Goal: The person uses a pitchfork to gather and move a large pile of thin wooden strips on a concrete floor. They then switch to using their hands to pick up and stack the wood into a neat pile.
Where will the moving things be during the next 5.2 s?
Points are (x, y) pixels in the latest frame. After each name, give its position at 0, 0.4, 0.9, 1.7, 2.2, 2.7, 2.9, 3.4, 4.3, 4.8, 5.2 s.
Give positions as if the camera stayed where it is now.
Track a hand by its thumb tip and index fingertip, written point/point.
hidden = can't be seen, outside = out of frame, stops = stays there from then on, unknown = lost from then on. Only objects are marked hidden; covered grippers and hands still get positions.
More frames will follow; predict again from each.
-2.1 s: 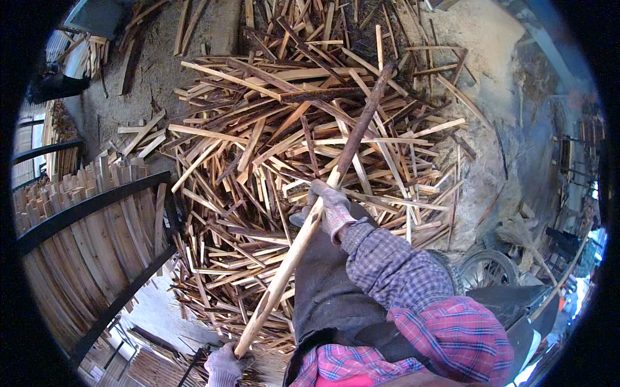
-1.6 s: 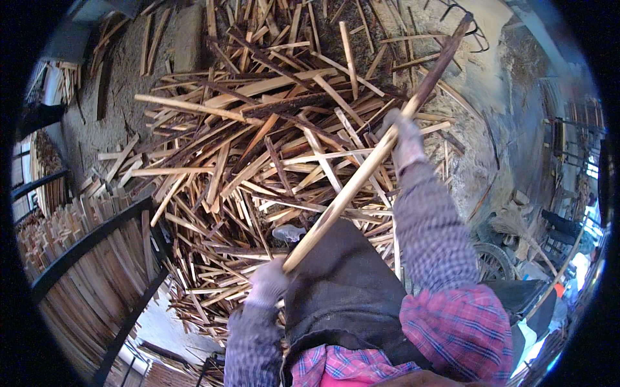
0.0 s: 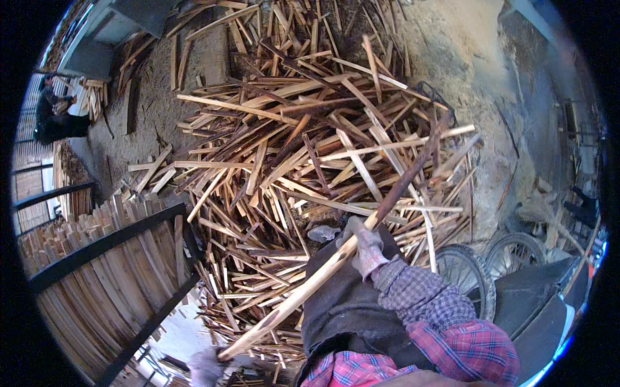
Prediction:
pitchfork with wooden handle: (347, 250) (372, 245) (341, 267) (363, 282) (337, 326) (351, 323) (350, 319) (345, 344) outside outside outside
left hand: (237, 362)/(227, 353) (280, 343)/(274, 340) (276, 356)/(273, 349) (338, 378)/(330, 376) outside outside (358, 383)/(355, 385) (366, 370)/(365, 368) outside outside outside
right hand: (349, 222)/(350, 229) (376, 221)/(378, 225) (352, 224)/(353, 228) (355, 228)/(359, 235) (308, 284)/(317, 286) (310, 200)/(315, 207) (305, 186)/(311, 192) (285, 282)/(296, 284) (302, 383)/(304, 383) (296, 378)/(300, 380) (291, 373)/(296, 373)

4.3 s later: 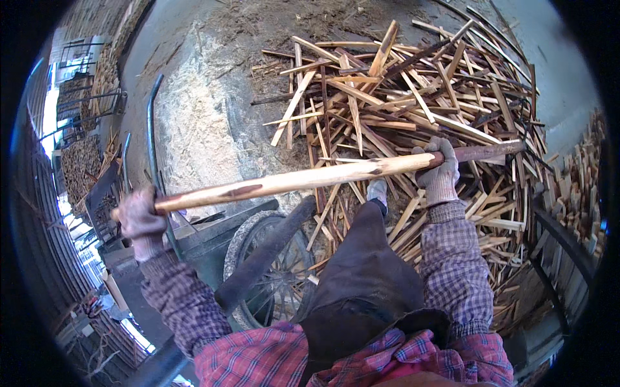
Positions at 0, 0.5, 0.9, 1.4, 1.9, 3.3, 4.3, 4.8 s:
pitchfork with wooden handle: (349, 172) (338, 190) (339, 174) (353, 125) (296, 132) outside (141, 27) (122, 42)
left hand: (156, 200)/(155, 195) (159, 221)/(153, 218) (151, 196)/(147, 193) (181, 120)/(185, 119) (116, 136)/(115, 140) (111, 12)/(109, 15) (87, 64)/(85, 66) (67, 63)/(65, 64)
right hand: (442, 140)/(439, 145) (452, 146)/(447, 151) (458, 136)/(447, 136) (454, 106)/(447, 108) (372, 53)/(361, 57) outside outside (120, 27)/(119, 27)

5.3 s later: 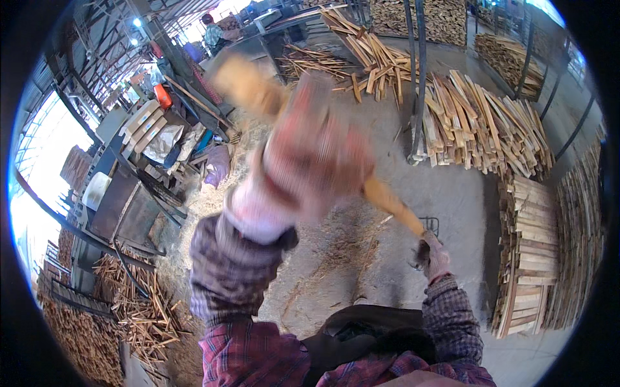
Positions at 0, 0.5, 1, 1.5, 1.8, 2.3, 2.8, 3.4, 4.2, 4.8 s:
pitchfork with wooden handle: (402, 213) (495, 207) (531, 217) (507, 236) (507, 236) (507, 236) hidden hidden hidden hidden
left hand: (341, 146)/(332, 136) (557, 155)/(562, 148) (483, 288)/(486, 282) (413, 369)/(402, 365) (419, 373)/(409, 370) outside outside outside outside (168, 350)/(169, 355)
right hand: (432, 233)/(430, 235) (528, 166)/(530, 161) (563, 198)/(561, 196) (549, 242)/(550, 241) (499, 317)/(499, 318) (491, 304)/(492, 302) (386, 333)/(388, 330) (249, 351)/(258, 341) (171, 359)/(181, 358) (151, 307)/(143, 300)

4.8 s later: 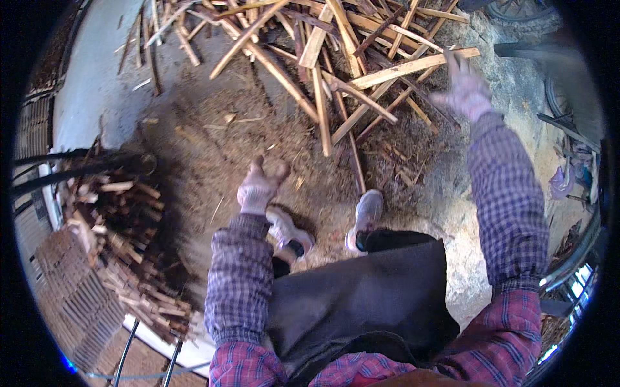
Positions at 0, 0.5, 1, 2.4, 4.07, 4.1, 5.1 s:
bundle of wooden strips: (320, 97) (320, 97) (321, 84) (312, 117) (295, 115) (293, 116) (304, 113)
left hand: (284, 171)/(259, 157) (337, 79)/(295, 86) (335, 83)/(303, 85) (323, 126)/(316, 124) (305, 119)/(303, 118) (300, 118)/(301, 117) (314, 122)/(311, 125)
right hand: (440, 96)/(452, 51) (415, 80)/(427, 48) (413, 108)/(420, 61) (427, 105)/(443, 91) (386, 109)/(404, 116) (383, 107)/(398, 115) (405, 110)/(415, 92)

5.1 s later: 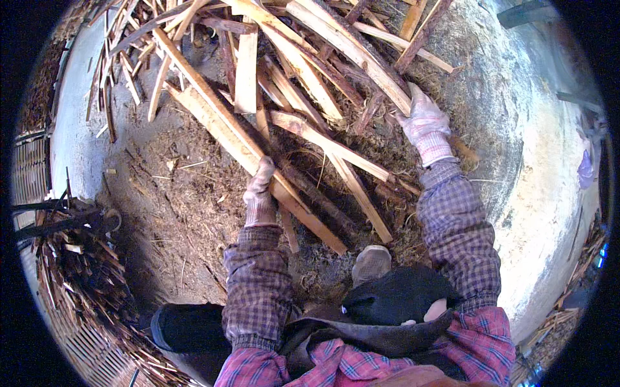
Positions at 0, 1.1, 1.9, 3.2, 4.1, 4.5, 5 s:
bundle of wooden strips: (247, 150) (239, 147) (243, 147) (244, 149) (263, 151) (263, 155) (270, 156)
left hand: (270, 159)/(271, 163) (264, 158)/(263, 154) (261, 164)/(263, 153) (258, 163)/(266, 162) (255, 159)/(263, 155) (252, 163)/(260, 158) (254, 161)/(264, 154)
right hand: (401, 116)/(411, 87) (420, 106)/(450, 82) (283, 207)/(290, 143) (347, 95)/(359, 56) (420, 225)/(431, 195) (416, 267)/(422, 226) (359, 191)/(374, 154)

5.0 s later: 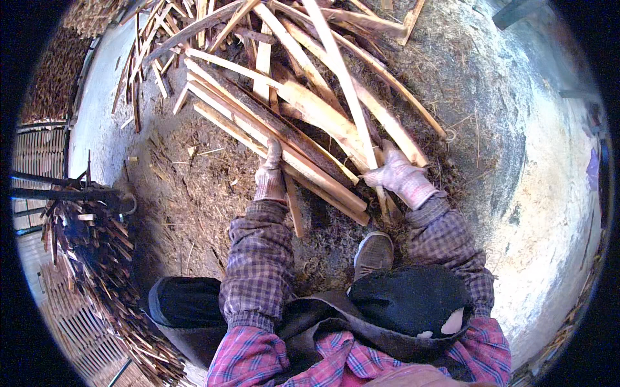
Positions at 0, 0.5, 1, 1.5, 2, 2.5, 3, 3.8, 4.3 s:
bundle of wooden strips: (289, 140) (295, 145) (304, 140) (314, 149) (318, 125) (316, 132) (312, 133) (275, 132) (282, 161)
left hand: (274, 141)/(284, 141) (277, 143)/(274, 141) (282, 141)/(278, 144) (277, 142)/(276, 148) (315, 147)/(302, 139) (301, 158)/(309, 152) (307, 157)/(297, 145) (262, 168)/(274, 161) (264, 185)/(286, 181)
right hand: (368, 177)/(384, 145) (401, 199)/(414, 176) (391, 78)/(402, 64) (384, 125)/(390, 98) (362, 146)/(371, 107) (351, 119)/(367, 94) (347, 121)/(370, 111) (302, 162)/(319, 152) (308, 205)/(302, 198)

